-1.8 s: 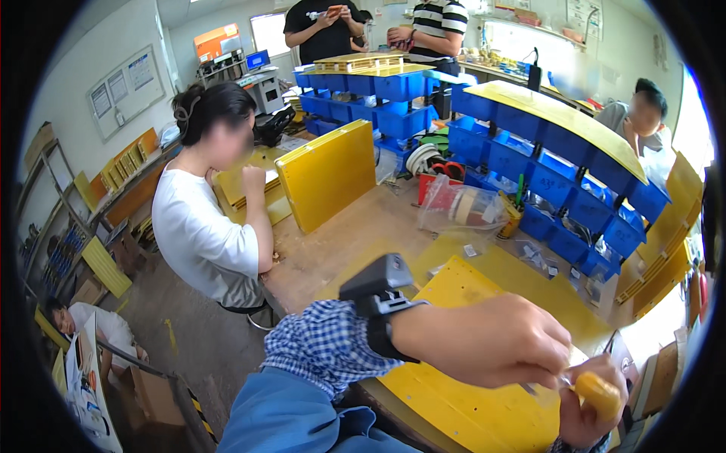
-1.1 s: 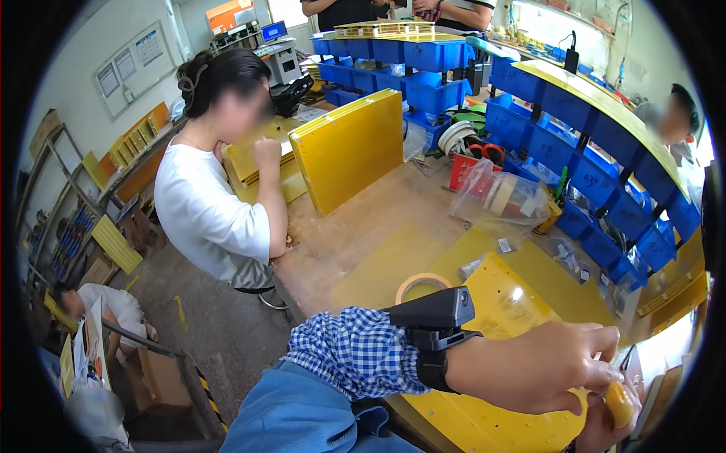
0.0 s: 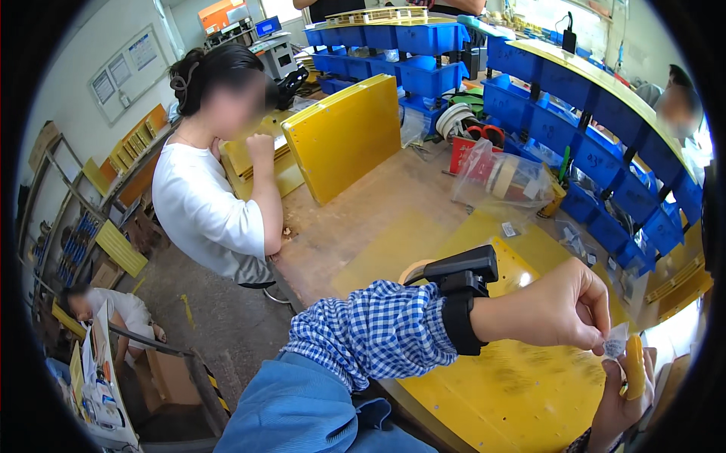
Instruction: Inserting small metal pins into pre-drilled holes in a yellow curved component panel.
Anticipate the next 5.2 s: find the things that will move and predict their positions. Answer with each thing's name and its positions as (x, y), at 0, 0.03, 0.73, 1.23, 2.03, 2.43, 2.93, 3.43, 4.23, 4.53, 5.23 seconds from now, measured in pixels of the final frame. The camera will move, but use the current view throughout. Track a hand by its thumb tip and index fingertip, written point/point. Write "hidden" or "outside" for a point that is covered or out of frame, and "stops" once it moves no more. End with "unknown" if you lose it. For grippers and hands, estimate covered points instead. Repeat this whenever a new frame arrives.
small clear plastic bag: (616, 341) (617, 341) (563, 338) (550, 318) (493, 206) (528, 238) hidden hidden (487, 239) stops
bundle of thin metal pins: hidden hidden (606, 337) (597, 339) (627, 326) (586, 349) (609, 350) (614, 363) (560, 384) stops
left hand: (598, 346)/(601, 339) (596, 344)/(600, 336) (585, 340)/(594, 330) (587, 336)/(592, 329) (517, 224)/(518, 200) (549, 260)/(564, 253) (588, 344)/(600, 342) (592, 369)/(604, 361) (397, 195)/(406, 188) (428, 232)/(438, 229) (423, 235)/(433, 233)
right hand: (622, 365)/(631, 353) (620, 364)/(629, 351) (607, 360)/(624, 342) (599, 371)/(615, 334) (638, 335)/(648, 324) (607, 353)/(613, 346) (617, 358)/(632, 344) (612, 371)/(652, 349) (558, 413)/(560, 405) (573, 401)/(569, 399) (563, 404)/(566, 395)

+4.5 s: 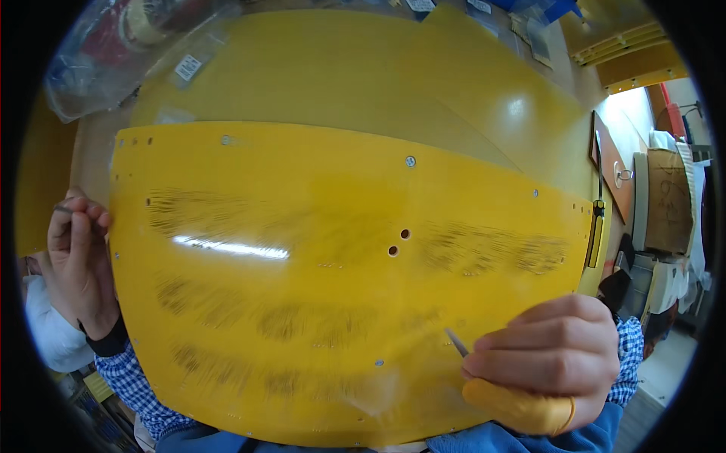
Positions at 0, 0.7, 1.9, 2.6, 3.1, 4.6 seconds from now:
bundle of thin metal pins: (456, 342) (449, 322) (453, 333) (453, 336) (463, 330) (467, 322)
bundle of thin metal pins: (64, 210) (53, 233) stops
left hand: (80, 220)/(84, 204) (73, 241)/(76, 225) (75, 238)/(83, 221) (77, 241)/(86, 226) (70, 240)/(77, 225) (72, 240)/(78, 223)
right hand: (492, 380)/(477, 386) (466, 389)/(463, 378) (487, 382)/(480, 388) (474, 374)/(473, 380) (480, 365)/(477, 372) (484, 352)/(470, 370)

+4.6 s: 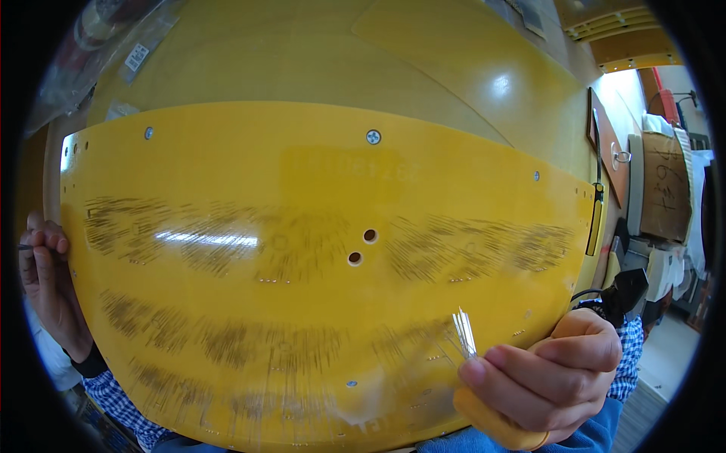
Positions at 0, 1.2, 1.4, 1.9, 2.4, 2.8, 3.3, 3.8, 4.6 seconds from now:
bundle of thin metal pins: (464, 334) (474, 347) (475, 320) (468, 319) (476, 318) (488, 343) (493, 345) (487, 358) (481, 339)
right hand: (483, 370)/(466, 389) (498, 393)/(483, 401) (493, 366)/(475, 378) (489, 360)/(478, 371) (492, 356)/(481, 370) (504, 385)/(493, 394) (502, 389)/(497, 398) (498, 400)/(499, 407) (495, 376)/(485, 389)

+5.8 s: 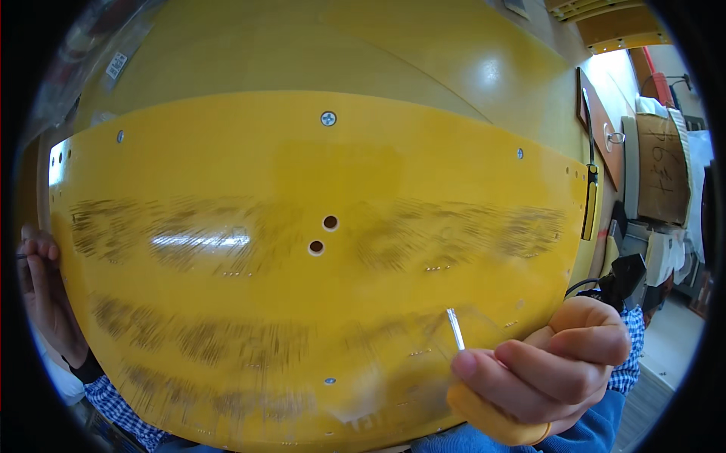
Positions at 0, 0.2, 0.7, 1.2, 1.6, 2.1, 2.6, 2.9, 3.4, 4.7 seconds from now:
bundle of thin metal pins: (456, 330) (448, 333) (460, 303) (424, 369) (399, 319) (412, 363) (395, 362) (394, 361) (409, 368) (416, 366)
right hand: (463, 368)/(453, 386) (465, 354)/(449, 383) (464, 363)/(464, 373) (456, 431)/(441, 421) (407, 389)/(405, 397) (425, 401)/(423, 410) outside/(394, 430) outside/(409, 424) (434, 426)/(421, 425) (439, 417)/(430, 422)

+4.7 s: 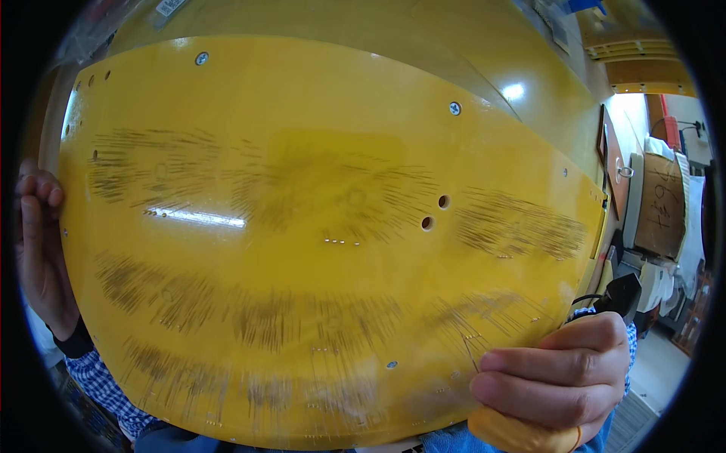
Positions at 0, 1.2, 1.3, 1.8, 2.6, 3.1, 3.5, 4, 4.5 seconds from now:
bundle of thin metal pins: (471, 352) (454, 334) (470, 327) (472, 348) (458, 341) (456, 337) (471, 349) (457, 330) (466, 334)
right hand: (491, 400)/(481, 405) (457, 414)/(458, 394) (471, 385)/(464, 391) (491, 431)/(480, 399) (457, 441)/(460, 390) (454, 430)/(453, 388) (469, 403)/(462, 399) (455, 418)/(450, 391) (475, 446)/(468, 391)

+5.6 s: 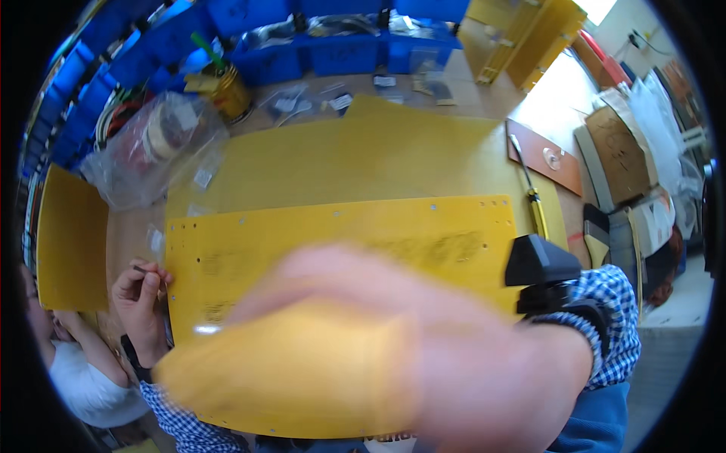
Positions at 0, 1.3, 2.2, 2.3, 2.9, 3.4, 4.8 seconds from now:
bundle of thin metal pins: (141, 270) (106, 421) (318, 407) (354, 393) (386, 332) (389, 320) (406, 331)
left hand: (153, 277)/(151, 275) (123, 420)/(122, 408) (289, 417)/(291, 399) (224, 420)/(190, 345) (135, 291)/(140, 260) (132, 294)/(140, 261) (131, 299)/(136, 264)

